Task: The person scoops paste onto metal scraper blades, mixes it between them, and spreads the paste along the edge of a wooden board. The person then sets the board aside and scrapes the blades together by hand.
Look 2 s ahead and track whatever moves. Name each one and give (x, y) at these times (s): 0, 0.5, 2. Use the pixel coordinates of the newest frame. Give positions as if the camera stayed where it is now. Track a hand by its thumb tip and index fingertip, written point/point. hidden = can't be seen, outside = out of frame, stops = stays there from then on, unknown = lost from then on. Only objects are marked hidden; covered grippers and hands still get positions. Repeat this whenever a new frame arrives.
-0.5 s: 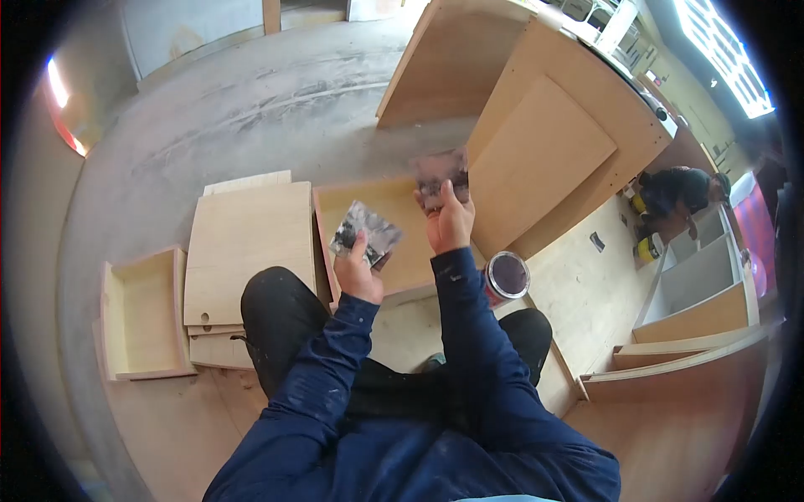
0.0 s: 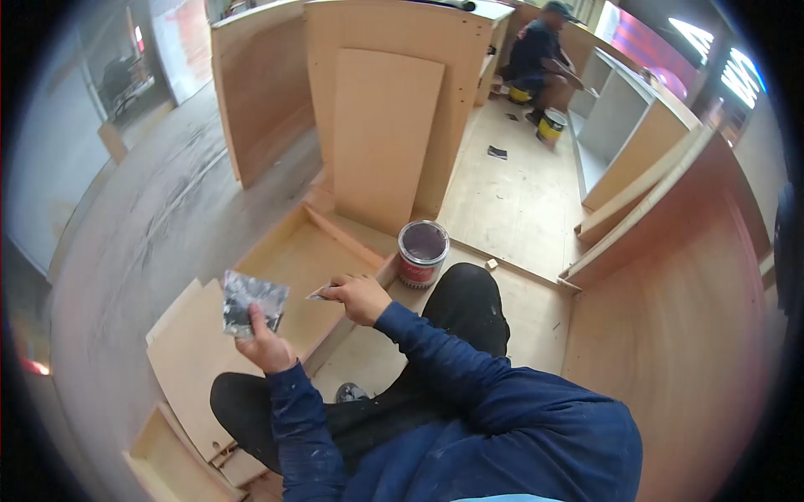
metal scraper blade: (254, 302) (307, 308) (278, 324)
metal scraper blade: (322, 292) (335, 263) (313, 337)
left hand: (251, 306)/(246, 298) (294, 308)/(289, 298) (268, 319)/(291, 306)
right hand: (337, 300)/(314, 289) (354, 293)/(333, 271) (321, 365)/(296, 358)

